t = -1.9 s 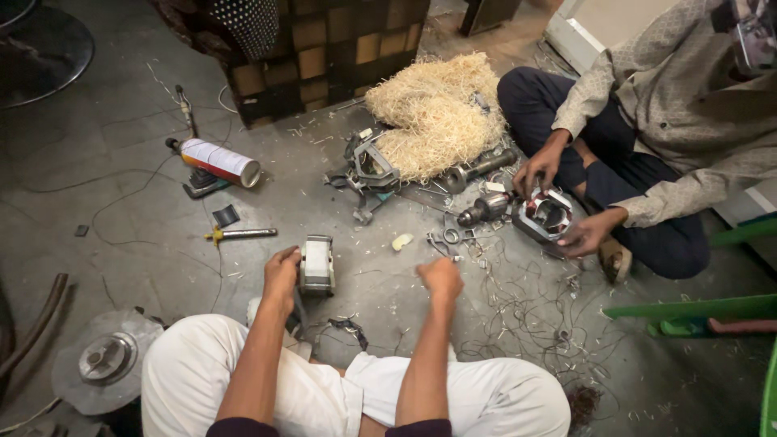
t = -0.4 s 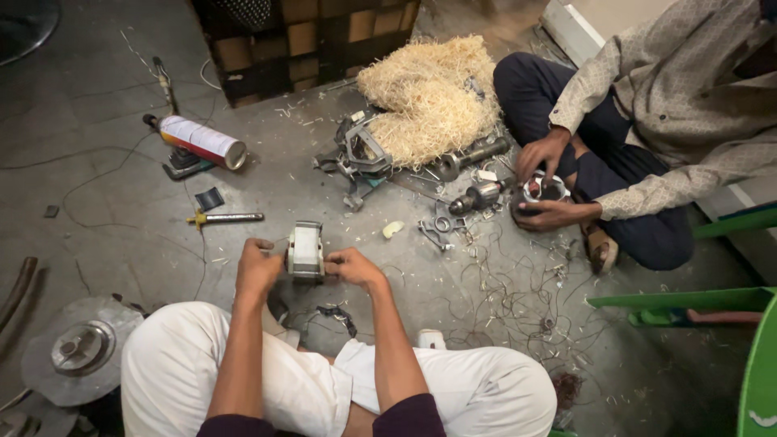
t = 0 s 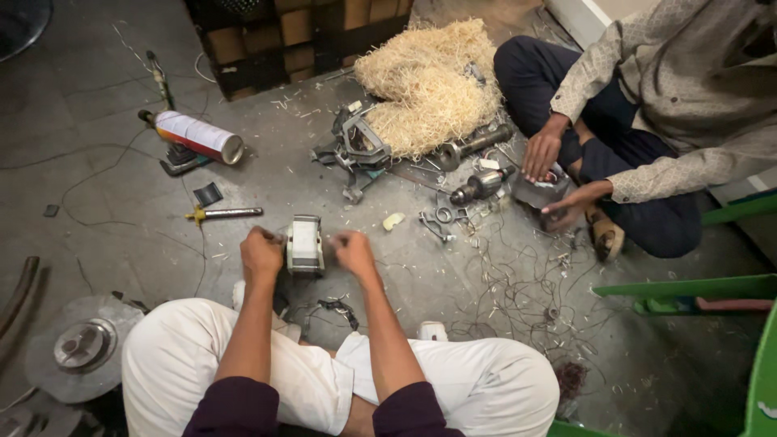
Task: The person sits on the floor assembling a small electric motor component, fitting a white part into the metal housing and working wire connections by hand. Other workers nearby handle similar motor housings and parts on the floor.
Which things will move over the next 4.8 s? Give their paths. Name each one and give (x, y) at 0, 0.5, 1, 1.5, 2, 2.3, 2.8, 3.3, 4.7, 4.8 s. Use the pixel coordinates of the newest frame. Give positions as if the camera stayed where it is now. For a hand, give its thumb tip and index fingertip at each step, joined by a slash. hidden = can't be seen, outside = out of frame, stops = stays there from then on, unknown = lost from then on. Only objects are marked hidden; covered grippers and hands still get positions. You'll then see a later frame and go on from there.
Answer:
left hand: (277, 239)/(271, 237) (283, 231)/(289, 231) (282, 236)/(288, 233) (282, 248)/(284, 251) (282, 246)/(287, 247) (277, 239)/(275, 240) (290, 229)/(290, 228) (290, 233)/(287, 229) (276, 238)/(274, 237) (275, 236)/(275, 234)
right hand: (334, 238)/(336, 234) (370, 227)/(375, 213) (331, 260)/(338, 255) (320, 263)/(316, 258) (317, 263)/(309, 256) (319, 256)/(317, 248) (424, 231)/(428, 235) (331, 249)/(334, 245) (331, 260)/(330, 261) (328, 259)/(326, 261)

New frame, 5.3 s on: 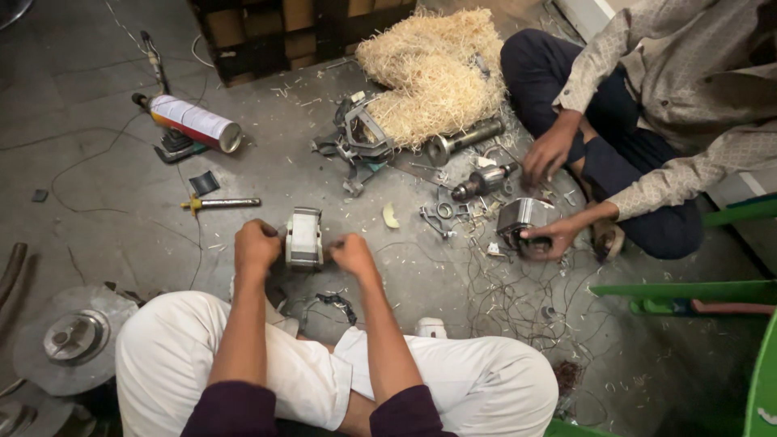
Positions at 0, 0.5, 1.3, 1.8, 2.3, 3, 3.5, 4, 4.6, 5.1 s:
left hand: (281, 237)/(275, 232) (281, 223)/(282, 228) (283, 219)/(281, 224) (307, 222)/(281, 217) (300, 207)/(286, 206) (303, 217)/(287, 217) stops
right hand: (328, 247)/(331, 245) (343, 228)/(347, 228) (336, 230)/(340, 229) (327, 235)/(329, 231) (384, 216)/(388, 218) (608, 198)/(576, 134) (684, 98)/(614, 58) (692, 126)/(621, 77) (726, 188)/(693, 111) (675, 131)/(612, 72)

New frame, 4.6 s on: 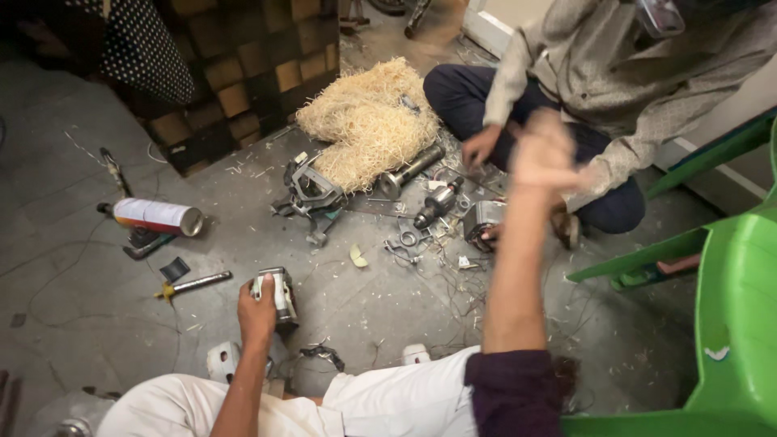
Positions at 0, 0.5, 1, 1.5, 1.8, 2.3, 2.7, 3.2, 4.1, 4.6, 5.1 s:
metal motor stator with white band: (278, 297) (276, 299) (274, 299) (272, 296) (268, 299) (267, 300) (268, 298) (296, 296) (299, 300) (289, 296) (284, 298)
left hand: (267, 277)/(256, 280) (266, 277)/(255, 279) (265, 279)/(251, 283) (261, 276)/(248, 280) (260, 275)/(246, 279) (257, 277)/(244, 280) (260, 276)/(249, 279) (280, 272)/(273, 273) (275, 287)/(278, 292) (268, 297)/(268, 291) (268, 288)/(273, 274)
right hand: (610, 156)/(560, 101) (555, 119)/(494, 85) (549, 108)/(494, 82) (398, 239)/(316, 257) (587, 64)/(509, 42) (323, 315)/(300, 286) (297, 321)/(293, 300) (308, 288)/(305, 282) (307, 303)/(305, 300) (303, 301)/(297, 290) (317, 271)/(321, 268)

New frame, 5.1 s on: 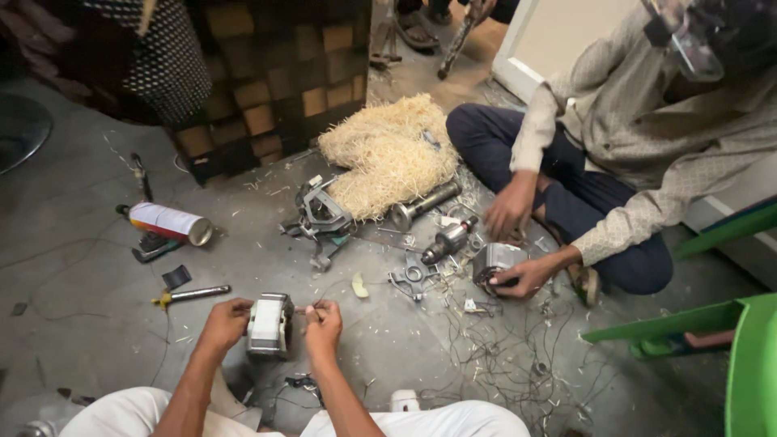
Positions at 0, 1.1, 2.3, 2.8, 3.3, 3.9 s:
left hand: (255, 312)/(263, 299) (249, 292)/(250, 286) (247, 298)/(253, 298) (243, 317)/(247, 313) (243, 328)/(243, 336) (229, 327)/(232, 321)
right hand: (305, 302)/(310, 298) (275, 322)/(267, 313) (284, 335)/(282, 331) (283, 342)/(276, 332) (280, 342)/(280, 345) (281, 331)/(277, 335)

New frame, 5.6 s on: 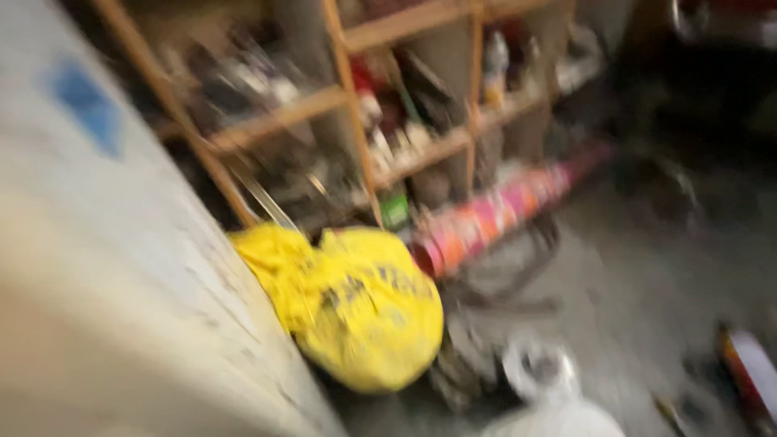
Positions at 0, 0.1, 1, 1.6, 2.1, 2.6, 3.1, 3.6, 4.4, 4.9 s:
right hand: (632, 398)/(630, 400) (606, 347)/(603, 352) outside outside outside outside outside outside outside outside

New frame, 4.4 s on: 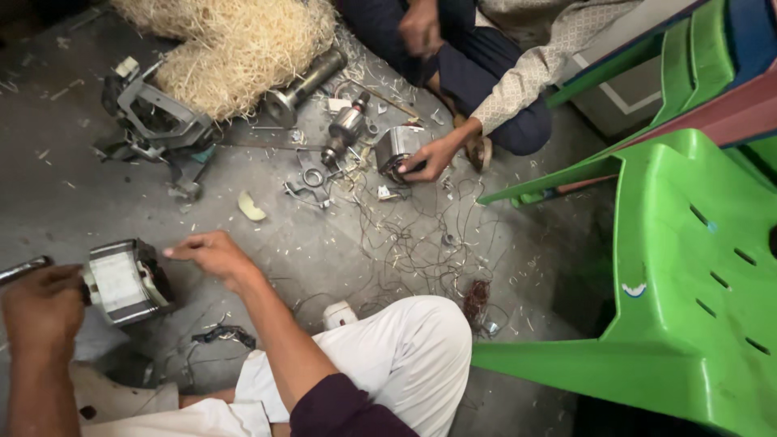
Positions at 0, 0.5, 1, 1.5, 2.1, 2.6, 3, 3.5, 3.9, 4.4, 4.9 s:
metal motor stator with white band: (126, 282) (132, 277) (129, 283) (116, 292) (103, 300) (105, 301) (113, 301) (120, 293) stops
tangle of thin wire scraps: (413, 246) (413, 246) (413, 246) (381, 274) (431, 276) (474, 278) stops
left hand: (80, 272)/(79, 266) (82, 264)/(89, 254) (86, 278)/(89, 273) (75, 291)/(66, 278) (60, 292)/(59, 284) (56, 302)/(56, 292) (74, 301)/(79, 286) (75, 293)/(81, 285) (76, 292)/(80, 283) (85, 289)/(90, 279) (82, 282)/(85, 268)
right hand: (159, 254)/(160, 254) (188, 236)/(193, 234) (243, 275)/(247, 266) (352, 268)/(328, 220) (450, 342)/(441, 307) (385, 280)/(385, 253) (161, 309)/(156, 290) (165, 289)/(152, 286) (145, 287)/(132, 278) (144, 290)/(140, 287) (147, 285)/(145, 275)

